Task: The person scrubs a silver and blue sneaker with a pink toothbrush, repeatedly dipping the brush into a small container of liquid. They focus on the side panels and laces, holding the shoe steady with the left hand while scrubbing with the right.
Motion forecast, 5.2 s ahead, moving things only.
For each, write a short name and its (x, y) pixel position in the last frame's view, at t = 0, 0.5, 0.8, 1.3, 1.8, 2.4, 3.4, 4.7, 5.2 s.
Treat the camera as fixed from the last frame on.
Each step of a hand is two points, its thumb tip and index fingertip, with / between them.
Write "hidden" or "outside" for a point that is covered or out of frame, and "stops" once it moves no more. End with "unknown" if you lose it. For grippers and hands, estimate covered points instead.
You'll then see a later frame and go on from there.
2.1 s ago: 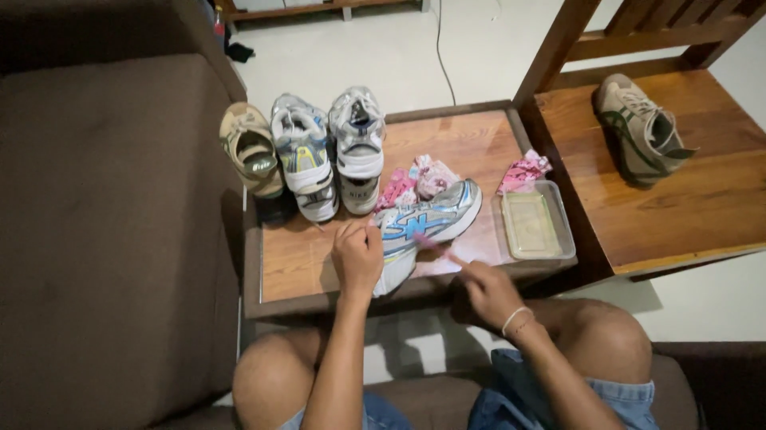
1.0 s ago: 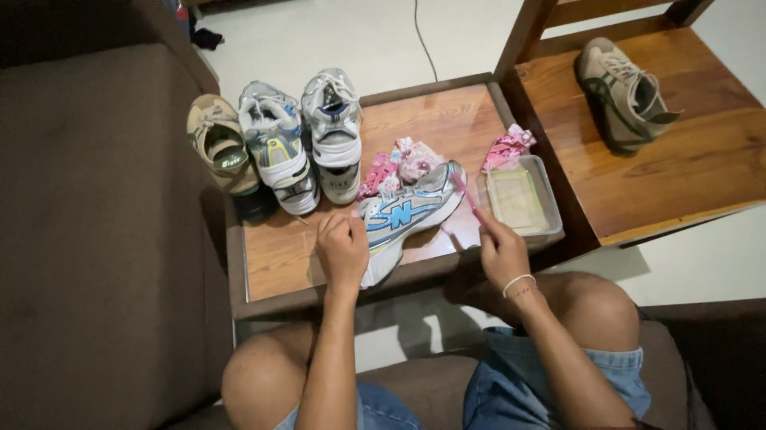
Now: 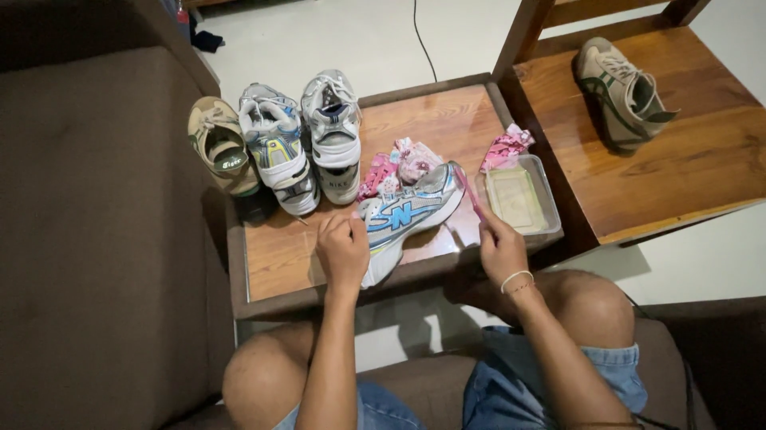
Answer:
pink toothbrush: (473, 197) (434, 216) (453, 216) (436, 228) (416, 235) (462, 204) (532, 201) (406, 247) (453, 201)
right hand: (484, 232)/(477, 208) (457, 251)/(441, 230) (468, 239)/(456, 228) (455, 253)/(442, 244) (441, 260)/(426, 239) (478, 235)/(467, 225) (538, 236)/(533, 207) (434, 270)/(413, 257) (472, 235)/(459, 214)

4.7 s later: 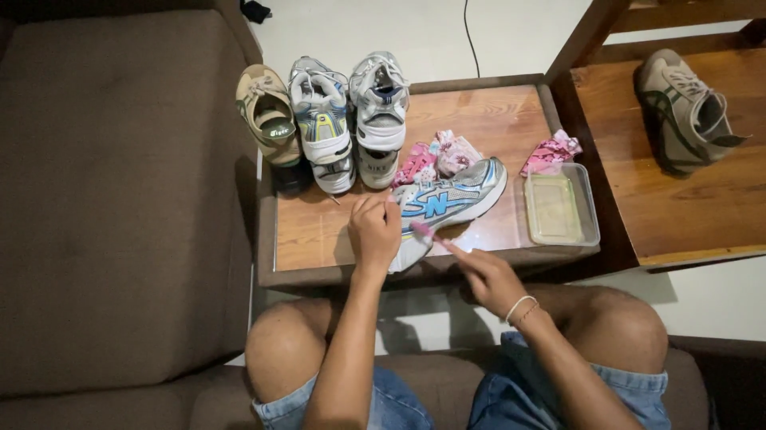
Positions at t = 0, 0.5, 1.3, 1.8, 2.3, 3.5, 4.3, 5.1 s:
pink toothbrush: (437, 239) (491, 199) (440, 235) (469, 207) (429, 241) (464, 221) (569, 224) (518, 200)
right hand: (463, 266)/(443, 249) (506, 236)/(496, 213) (470, 267)/(451, 250) (485, 241)/(472, 217) (457, 268)/(443, 264) (483, 259)/(475, 248) (569, 261)/(567, 233) (528, 239)/(523, 207)

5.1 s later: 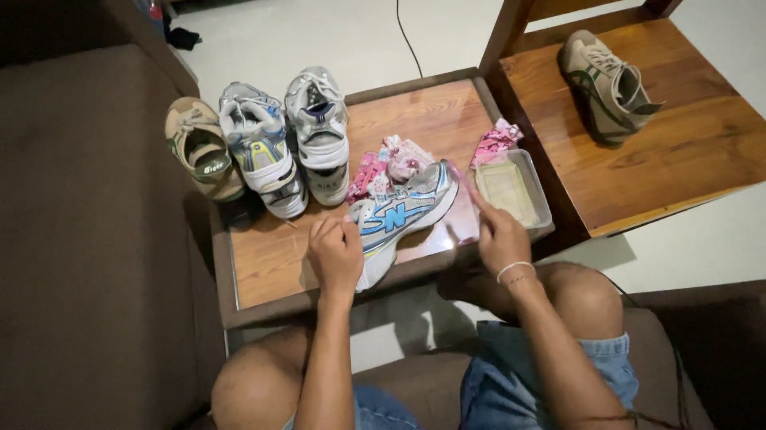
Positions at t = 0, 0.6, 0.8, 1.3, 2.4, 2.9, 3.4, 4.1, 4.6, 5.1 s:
pink toothbrush: (467, 188) (436, 211) (398, 232) (423, 205) (424, 225) (466, 193) (429, 218) (400, 210) (384, 241) (391, 240)
silver and blue sneaker: (402, 217) (398, 213) (397, 212) (398, 214) (397, 213) (399, 214) (398, 215) (394, 210) stops
left hand: (345, 217)/(352, 236) (340, 214)/(346, 233) (341, 214)/(348, 232) (342, 214)/(350, 233) (342, 215)/(349, 230) (342, 216)/(350, 233) (342, 219)/(350, 235) (331, 214)/(350, 224) (324, 218)/(352, 222) (314, 217)/(348, 217)
right hand: (483, 223)/(472, 194) (455, 239)/(446, 228) (429, 261)/(408, 241) (446, 239)/(431, 215) (454, 254)/(433, 234) (482, 227)/(472, 207) (459, 249)/(442, 230) (425, 240)/(408, 220) (416, 262)/(400, 257) (432, 259)/(405, 245)

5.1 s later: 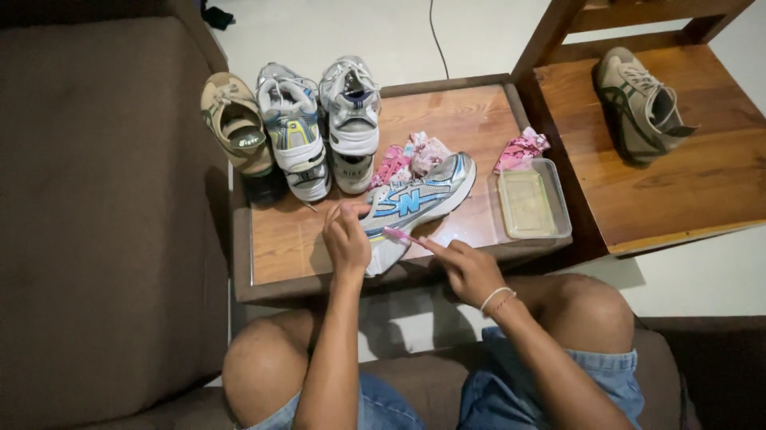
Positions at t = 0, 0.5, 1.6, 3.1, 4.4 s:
pink toothbrush: (409, 239) (402, 260) (489, 202) (448, 225) (474, 210)
left hand: (339, 207)/(370, 211) (342, 207)/(370, 214) (355, 204)/(372, 218) (368, 209)/(370, 234) (368, 208)/(368, 235)
right hand: (448, 263)/(423, 245) (442, 276)/(415, 262) (498, 238)/(488, 225) (475, 255)/(461, 244) (486, 236)/(478, 225)

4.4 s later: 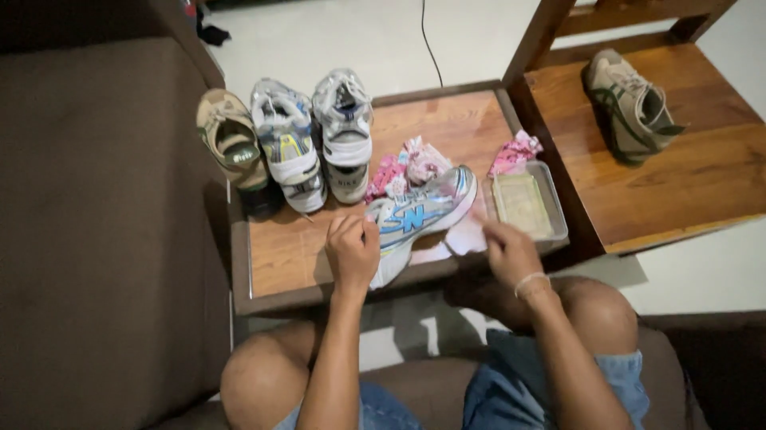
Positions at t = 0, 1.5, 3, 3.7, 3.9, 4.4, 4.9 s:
pink toothbrush: (472, 213) (432, 226) (410, 247) (434, 234) (465, 219) (477, 205) (508, 208)
right hand: (485, 239)/(477, 228) (463, 257)/(450, 245) (443, 271)/(421, 254) (467, 259)/(453, 251) (481, 244)/(468, 227) (494, 241)/(483, 218) (519, 242)/(509, 221)

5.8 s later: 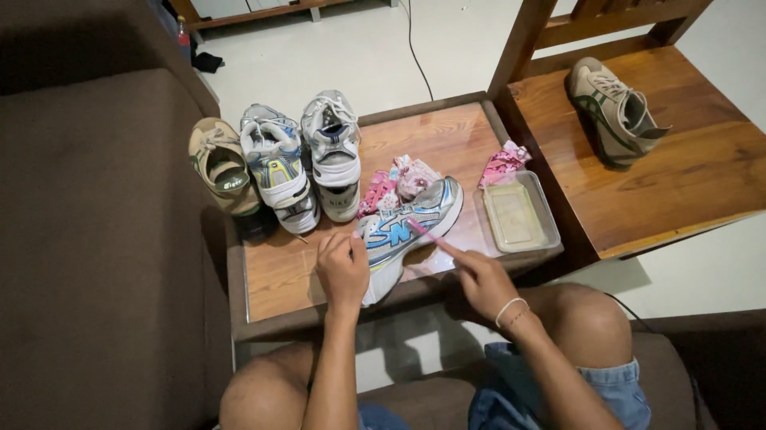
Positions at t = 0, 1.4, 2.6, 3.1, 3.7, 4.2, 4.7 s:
pink toothbrush: (431, 236) (487, 222) (456, 222) (535, 219) (424, 231) (439, 230) (431, 235)
right hand: (461, 270)/(441, 245) (499, 249)/(489, 234) (474, 253)/(461, 235) (540, 244)/(537, 215) (447, 275)/(431, 244) (457, 268)/(445, 246) (454, 272)/(439, 243)

